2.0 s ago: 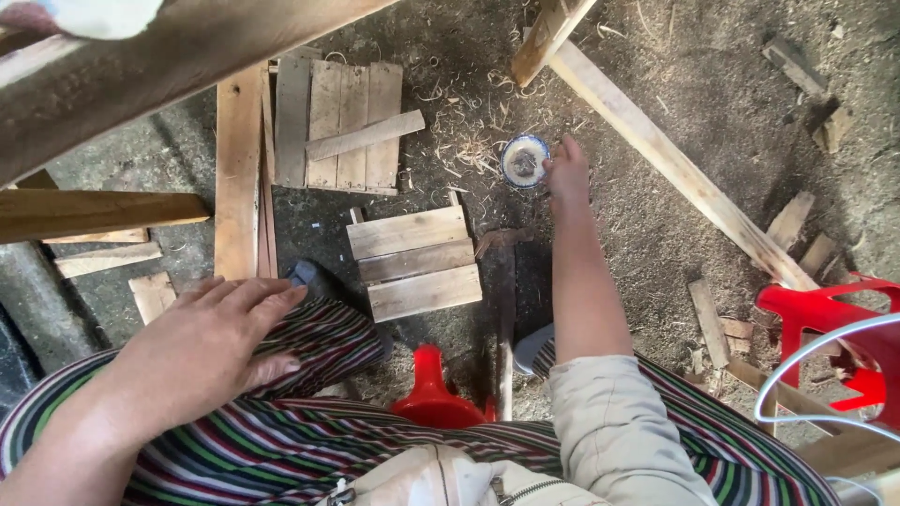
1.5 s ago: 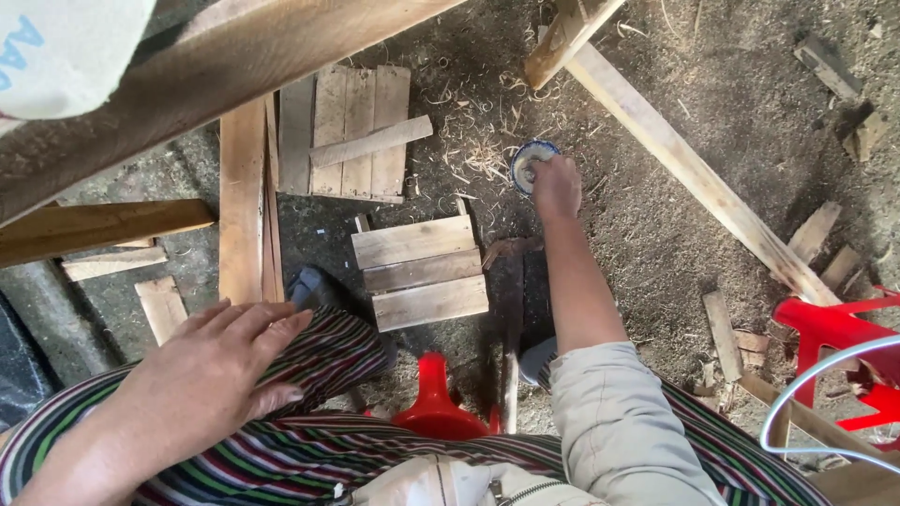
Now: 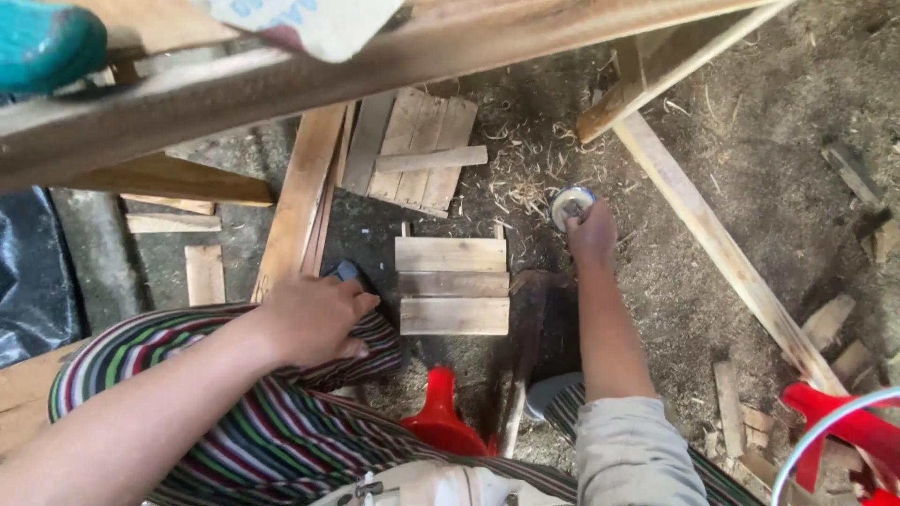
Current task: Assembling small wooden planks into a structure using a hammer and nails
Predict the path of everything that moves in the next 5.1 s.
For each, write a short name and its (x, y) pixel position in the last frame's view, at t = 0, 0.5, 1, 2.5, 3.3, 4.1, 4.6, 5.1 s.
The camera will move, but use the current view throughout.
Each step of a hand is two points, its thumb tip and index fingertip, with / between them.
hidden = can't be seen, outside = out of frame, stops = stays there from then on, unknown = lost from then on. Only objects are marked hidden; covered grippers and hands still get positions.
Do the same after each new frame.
small three-plank wooden panel: (453, 285) (452, 288) (467, 289) (492, 286) (506, 293) stops
left hand: (363, 357)/(366, 309) (398, 268)/(391, 267) (417, 263)/(414, 258) (437, 218)/(439, 227) (474, 225)/(474, 233) (462, 225)/(463, 235) (454, 226)/(453, 237) (462, 245)/(461, 241)
right hand: (572, 223)/(582, 223) (508, 266)/(511, 260) (527, 277)/(532, 275) (519, 297)/(523, 299) (554, 295)/(560, 295) (462, 284)/(463, 283) (460, 285)/(460, 283) (470, 286)/(469, 287)

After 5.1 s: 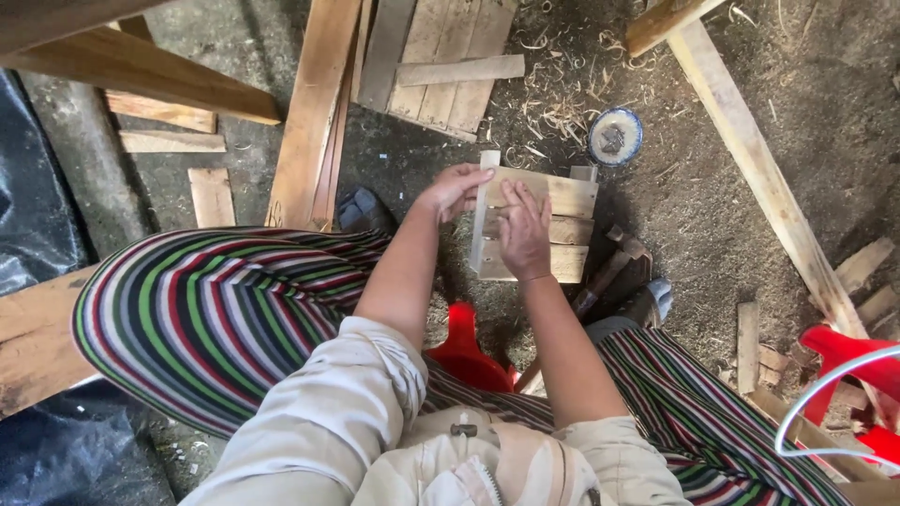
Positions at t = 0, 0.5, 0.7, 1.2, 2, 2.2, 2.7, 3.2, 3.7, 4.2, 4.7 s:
claw hammer with wooden handle: (595, 291) (595, 291) (595, 291) (595, 291) (595, 291) (595, 291) (595, 291) (595, 291) (595, 292) (620, 283) (542, 225)
left hand: (495, 171)/(490, 168) (485, 169)/(481, 167) (469, 159)/(478, 171) (472, 175)/(470, 180) (473, 191)/(474, 174) (471, 194)/(471, 180) (472, 195)/(473, 190) (478, 196)/(477, 193) (478, 194)/(479, 194) (481, 195)/(479, 198) (482, 194)/(483, 191)
right hand: (503, 216)/(501, 217) (493, 216)/(494, 215) (490, 217)/(491, 217) (487, 221)/(488, 220) (494, 190)/(496, 184) (491, 184)/(487, 181) (484, 189)/(483, 186) (483, 193)/(482, 191) (626, 240)/(646, 245) (617, 255)/(639, 258) (528, 235)/(543, 210)

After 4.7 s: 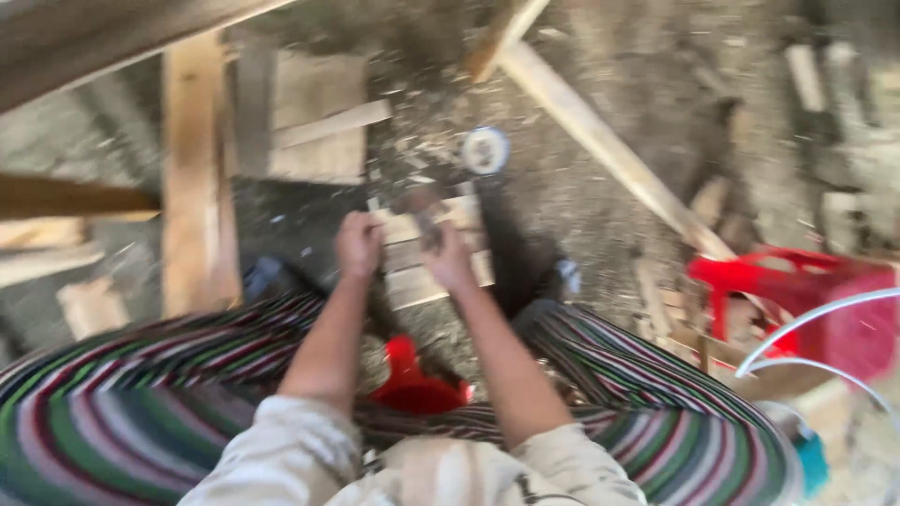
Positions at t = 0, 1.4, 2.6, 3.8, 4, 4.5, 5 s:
claw hammer with wooden handle: (440, 242) (419, 252) (418, 249) (417, 253) (414, 254) stops
right hand: (424, 253)/(431, 227) (397, 254)/(419, 256) (398, 250)/(419, 253) (394, 250)/(415, 245) (388, 254)/(409, 251) (393, 259)/(414, 255) (389, 259)/(409, 261)

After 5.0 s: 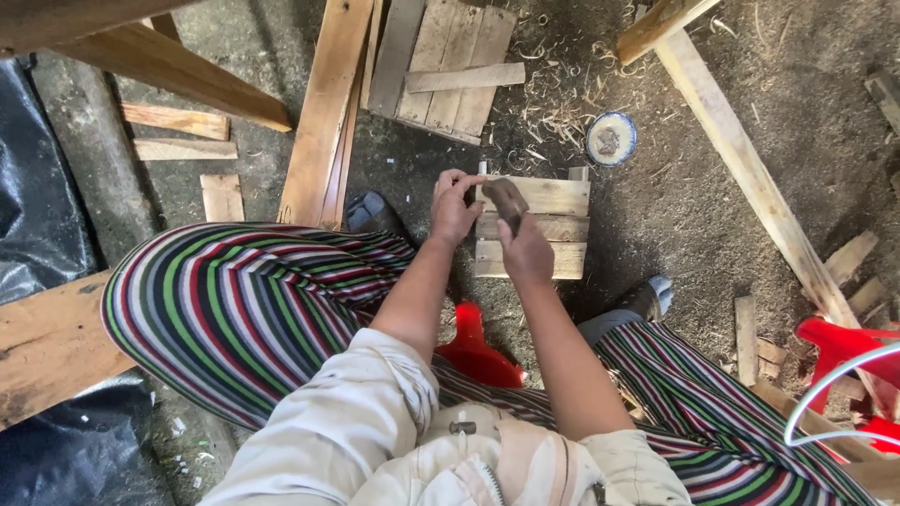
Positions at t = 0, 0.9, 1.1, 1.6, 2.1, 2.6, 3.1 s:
claw hammer with wooden handle: (516, 225) (513, 225) (535, 217) (535, 218) (532, 222) (517, 221) (514, 224)
left hand: (480, 206)/(483, 183) (482, 205)/(485, 182) (484, 206)/(473, 178) (478, 205)/(476, 205) stops
right hand: (495, 221)/(511, 229) (490, 220)/(506, 228) (511, 211)/(525, 216) (516, 210)/(527, 211) (513, 218)/(522, 207) (495, 216)/(511, 221) (490, 219)/(512, 227)

